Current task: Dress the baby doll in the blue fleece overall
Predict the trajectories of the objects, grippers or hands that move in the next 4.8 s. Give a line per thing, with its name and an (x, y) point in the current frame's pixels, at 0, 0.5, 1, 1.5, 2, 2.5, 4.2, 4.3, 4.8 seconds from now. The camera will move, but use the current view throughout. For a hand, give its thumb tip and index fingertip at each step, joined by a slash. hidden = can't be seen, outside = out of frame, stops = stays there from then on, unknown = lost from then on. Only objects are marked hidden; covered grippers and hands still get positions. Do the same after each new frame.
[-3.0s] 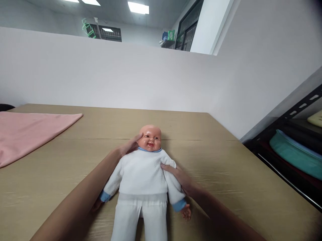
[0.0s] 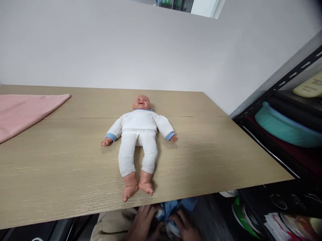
blue fleece overall: (171, 211) (169, 220) (167, 238) (155, 214) (142, 194) (147, 185) (135, 192) (137, 192) (138, 191)
left hand: (162, 222)/(163, 210) (144, 226)/(147, 218) outside (136, 194)/(145, 185) (140, 168)/(147, 154) (128, 156)/(139, 147) (123, 181)/(118, 169) (124, 183)/(122, 178) (126, 192)/(127, 174)
right hand: (177, 231)/(167, 219) (187, 196)/(182, 189) (184, 239)/(170, 230) (159, 202)/(166, 193) (164, 224)/(172, 189) (151, 213)/(147, 189) (134, 186)/(132, 175) (136, 184)/(133, 171) (146, 191)/(132, 163)

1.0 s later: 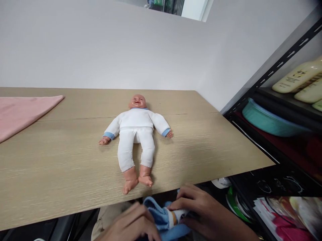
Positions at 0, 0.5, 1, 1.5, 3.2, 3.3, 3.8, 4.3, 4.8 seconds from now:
blue fleece overall: (167, 221) (155, 193) (143, 180) (147, 174) (136, 183) (137, 184) (139, 184) (135, 174) (136, 161)
left hand: outside/(160, 234) (138, 180)/(146, 172) (140, 158)/(145, 147) (129, 149)/(138, 142) (124, 174)/(118, 165) (125, 177)/(122, 173) (127, 186)/(127, 169) (122, 176)/(120, 171) (120, 163)/(120, 160)
right hand: (181, 220)/(169, 213) (159, 183)/(164, 177) (164, 201)/(169, 174) (152, 196)/(147, 177) (134, 178)/(133, 168) (136, 177)/(133, 165) (146, 182)/(131, 159) (141, 174)/(132, 166) (132, 164)/(133, 160)

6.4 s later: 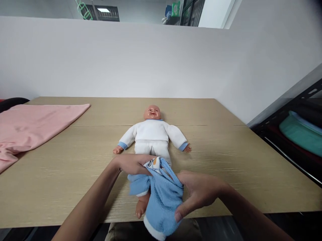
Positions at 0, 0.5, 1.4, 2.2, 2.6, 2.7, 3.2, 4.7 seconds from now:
blue fleece overall: (160, 187) (160, 188) (166, 176) (169, 188) (167, 185) (166, 185) (163, 182) (154, 154)
left hand: (157, 177)/(164, 173) (152, 186)/(161, 185) (161, 180)/(163, 174) (164, 186)/(168, 171) (166, 188)/(167, 168) (164, 188)/(167, 167) (160, 191)/(163, 172) (141, 136)/(139, 138)
right hand: (175, 218)/(168, 200) (173, 216)/(168, 204) (175, 180)/(174, 176) (182, 198)/(178, 184) (173, 197)/(173, 185) (172, 195)/(173, 184) (178, 187)/(177, 173) (166, 134)/(167, 137)

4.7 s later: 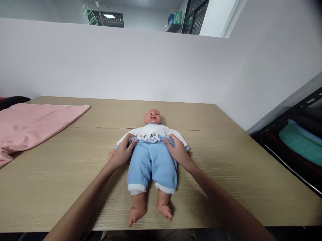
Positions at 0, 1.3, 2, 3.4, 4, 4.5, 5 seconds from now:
blue fleece overall: (152, 158) (158, 152) (155, 152) (153, 152) stops
left hand: (139, 139)/(137, 141) (142, 135)/(143, 137) (144, 136)/(145, 134) (135, 131)/(137, 134) (134, 132)/(134, 132) (137, 135)/(138, 136) (128, 129)/(129, 132)
right hand: (164, 138)/(166, 141) (172, 137)/(167, 134) (162, 130)/(163, 132) (173, 137)/(172, 138) (135, 128)/(130, 126) (132, 130)/(125, 128) (140, 129)/(130, 130)

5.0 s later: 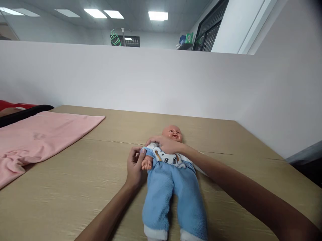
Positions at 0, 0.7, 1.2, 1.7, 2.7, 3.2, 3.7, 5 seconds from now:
left hand: (145, 150)/(144, 153) (149, 145)/(148, 146) unknown
right hand: (156, 149)/(146, 150) (156, 148)/(154, 146) (163, 147)/(161, 142) (162, 147)/(165, 145) (170, 152)/(174, 158) (216, 176)/(212, 166) (219, 166)/(220, 158) (199, 154)/(197, 162)

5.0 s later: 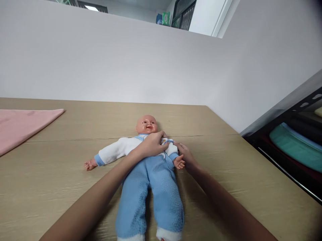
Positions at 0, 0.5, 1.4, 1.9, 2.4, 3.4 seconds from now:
left hand: (168, 143)/(166, 142) (165, 136)/(164, 134) (157, 140)/(162, 139) (138, 143)/(137, 144) (128, 153)/(126, 157) (168, 146)/(168, 142)

